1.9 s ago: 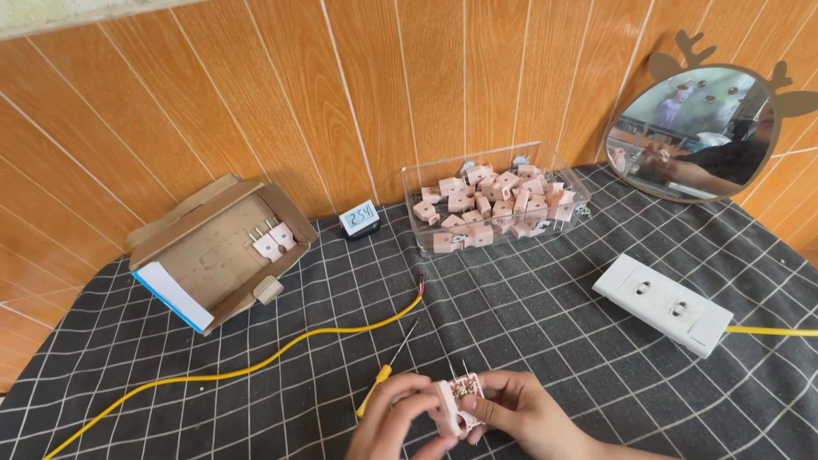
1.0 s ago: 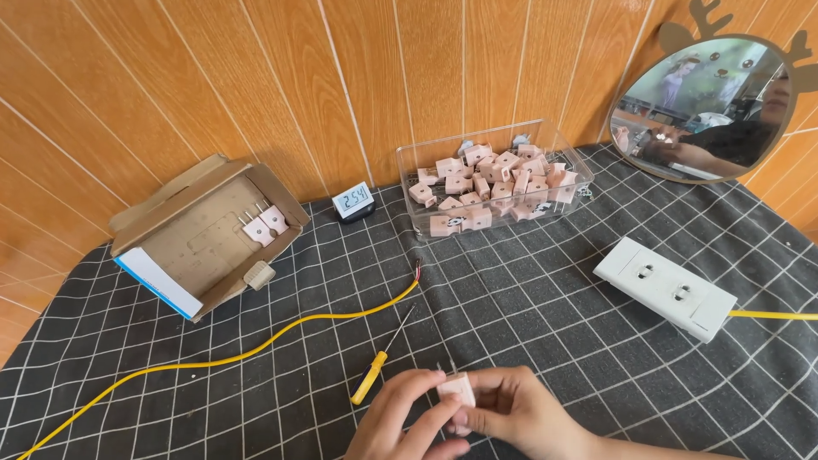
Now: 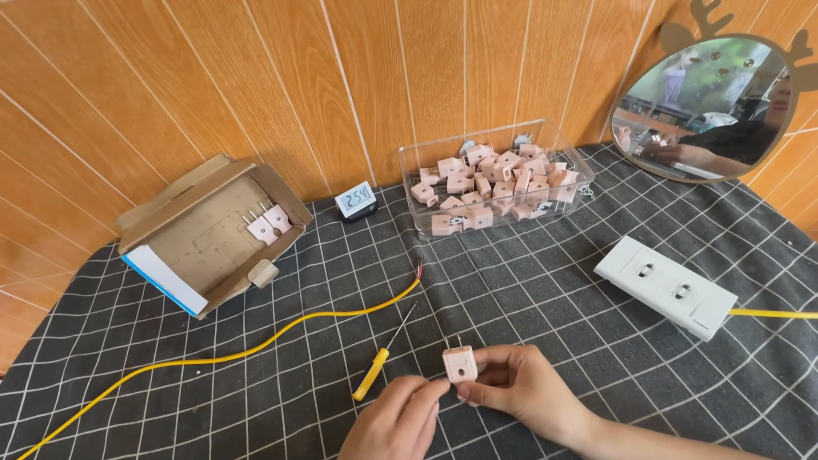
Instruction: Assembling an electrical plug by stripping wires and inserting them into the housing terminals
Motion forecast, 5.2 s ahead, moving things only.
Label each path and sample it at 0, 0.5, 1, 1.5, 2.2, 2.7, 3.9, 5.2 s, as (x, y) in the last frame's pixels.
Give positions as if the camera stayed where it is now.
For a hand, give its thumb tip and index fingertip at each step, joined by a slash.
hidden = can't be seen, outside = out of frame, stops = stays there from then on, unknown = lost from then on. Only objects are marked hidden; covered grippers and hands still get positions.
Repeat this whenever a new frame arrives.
pink plug: (460, 364) (446, 389) (426, 385) (431, 389) (444, 411) (449, 407) (489, 314) (477, 328)
yellow screwdriver: (380, 359) (380, 359) (380, 359) (380, 359) (380, 359) (380, 359) (379, 358) (404, 386)
left hand: (433, 402)/(447, 385) (447, 404)/(435, 390) (429, 398)/(415, 374) (432, 399)/(433, 366) (454, 422)/(449, 398) (451, 416)/(451, 369) (377, 378)/(376, 339) (407, 399)/(399, 360)
right hand: (457, 394)/(447, 369) (446, 423)/(431, 382) (472, 401)/(459, 367) (488, 387)/(484, 385) (455, 392)/(451, 402) (457, 391)/(449, 395) (494, 336)/(487, 322) (478, 352)/(484, 335)

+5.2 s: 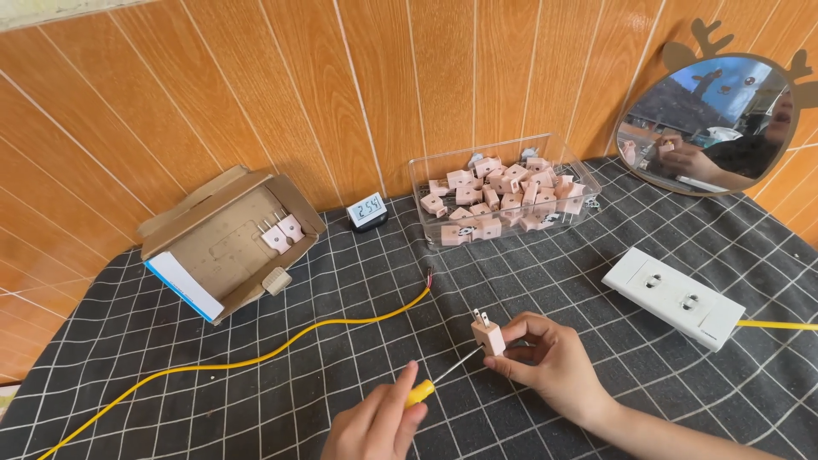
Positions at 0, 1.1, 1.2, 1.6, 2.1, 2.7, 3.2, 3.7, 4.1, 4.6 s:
pink plug: (488, 337) (489, 340) (488, 339) (487, 344) (489, 338) (497, 336) (498, 326) (496, 326) (498, 338) (503, 319)
yellow screwdriver: (421, 391) (431, 385) (434, 388) (422, 387) (422, 387) (425, 388) (411, 374) (439, 402) (422, 393) (408, 376)
left hand: (422, 405)/(415, 367) (431, 408)/(439, 398) (433, 406)/(439, 389) (431, 412)/(415, 352) (416, 397)/(412, 372) (417, 385)/(441, 388) (408, 386)/(413, 356) (434, 410)/(459, 410) (424, 401)/(431, 381) (414, 391)/(416, 352)
right hand: (489, 362)/(496, 345) (486, 362)/(496, 352) (487, 362)/(496, 351) (486, 368)/(492, 355) (488, 362)/(498, 352) (498, 362)/(507, 344) (502, 356)/(499, 325) (499, 353)/(497, 330) (500, 361)/(507, 343) (504, 344)/(506, 325)

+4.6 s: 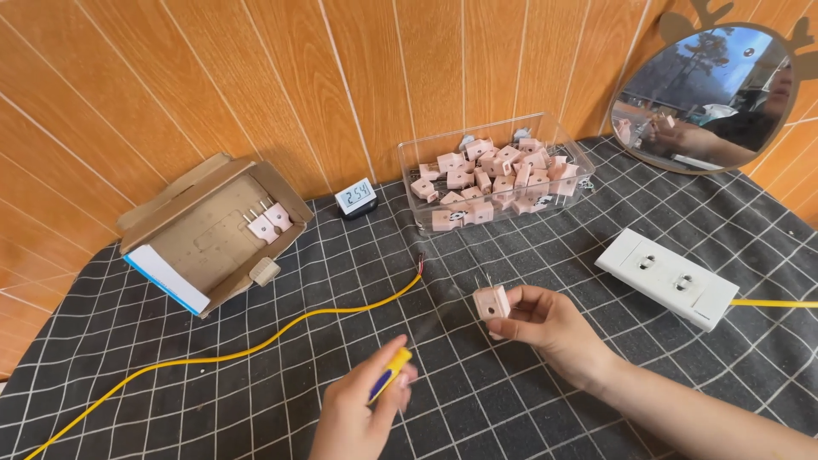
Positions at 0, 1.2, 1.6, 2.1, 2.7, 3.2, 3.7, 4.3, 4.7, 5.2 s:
pink plug: (492, 304) (503, 308) (460, 398) (337, 304) (246, 235) (244, 242) stops
yellow screwdriver: (396, 364) (405, 351) (388, 345) (388, 345) (388, 345) (388, 345) (388, 345) (388, 345) (378, 330) (398, 356)
pink plug: hidden hidden hidden hidden hidden hidden hidden (482, 336) (474, 314) (493, 317)
left hand: (402, 379)/(404, 340) (389, 360)/(403, 350) (449, 414)/(454, 387) (261, 243)/(235, 233) (258, 241)/(229, 231) (416, 173)/(417, 187) (426, 165)/(427, 144) (419, 373)/(424, 332) (368, 334)/(380, 322) (390, 362)/(408, 349)
right hand: (494, 329)/(496, 310) (492, 327)/(504, 313) (460, 416)/(463, 379) (460, 404)/(451, 353) (461, 401)/(448, 358) (463, 402)/(449, 367) (466, 383)/(456, 366) (487, 326)/(464, 322) (497, 315)/(469, 297) (509, 311)/(476, 294)

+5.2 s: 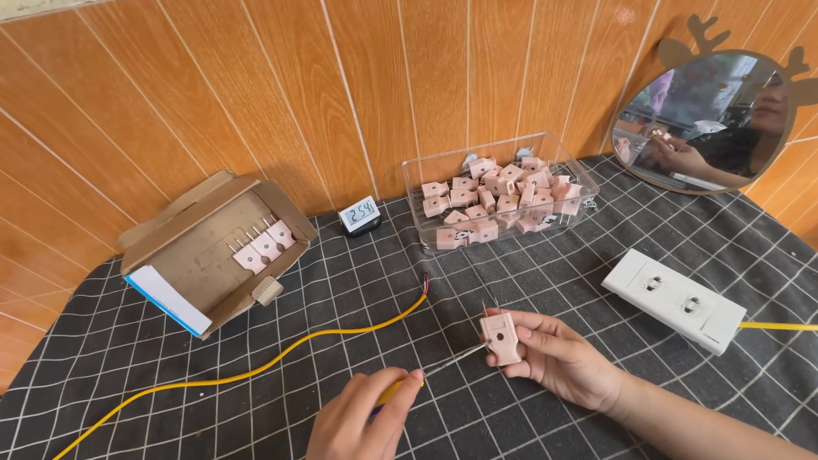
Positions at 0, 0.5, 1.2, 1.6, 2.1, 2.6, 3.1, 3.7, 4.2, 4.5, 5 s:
left hand: (400, 386)/(419, 373) (412, 396)/(425, 386) (396, 378)/(418, 366) (400, 387)/(410, 363) (393, 382)/(415, 374) (388, 374)/(416, 384) (397, 381)/(416, 369) (407, 387)/(417, 364) (399, 379)/(411, 361) (407, 388)/(415, 354) (403, 386)/(417, 370)
right hand: (517, 333)/(483, 314) (511, 352)/(491, 340) (505, 379)/(505, 350) (501, 376)/(504, 353) (500, 381)/(501, 358) (499, 377)/(495, 350) (501, 371)/(498, 344) (498, 367)/(494, 342) (498, 377)/(491, 350) (501, 366)/(496, 341) (499, 371)/(495, 351)

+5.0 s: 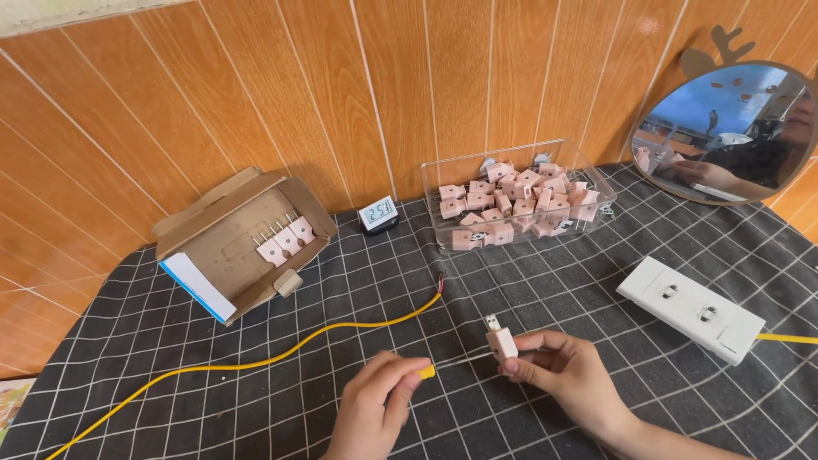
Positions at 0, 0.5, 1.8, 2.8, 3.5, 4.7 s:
yellow screwdriver: (424, 372) (416, 381) (407, 365) (419, 374) (415, 372) (428, 379)
left hand: (416, 376)/(429, 362) (396, 364)/(417, 357) (409, 368)/(414, 359) (422, 379)/(426, 366) (412, 378)/(425, 364) (434, 387)/(440, 372)
right hand: (509, 368)/(506, 349) (503, 373)/(498, 350) (505, 369)/(522, 362) (519, 349)/(496, 335) (508, 369)/(508, 349) (508, 362)/(519, 333)

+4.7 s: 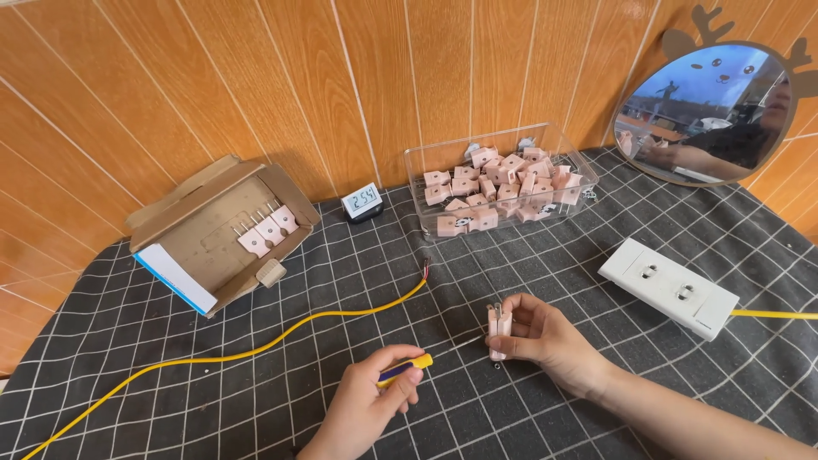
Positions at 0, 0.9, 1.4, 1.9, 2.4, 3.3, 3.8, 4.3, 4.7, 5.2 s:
pink plug: (500, 331) (509, 338) (504, 338) (507, 341) (504, 357) (528, 276) (528, 276) (510, 275) stops
metal plug prong: hidden hidden hidden hidden (488, 299) (488, 299) (488, 299) (488, 299) (500, 315) (493, 323)
left hand: (421, 371)/(427, 357) (410, 369)/(418, 355) (409, 370)/(417, 353) (408, 367)/(415, 352) stops
right hand: (494, 345)/(504, 317) (515, 341)/(501, 326) (498, 343)/(484, 319) (494, 342)/(487, 333) (495, 350)/(493, 352) (553, 261)/(553, 251) (519, 304)/(516, 291) (503, 313)/(487, 280) (505, 316)/(504, 314) (501, 329)/(494, 323)

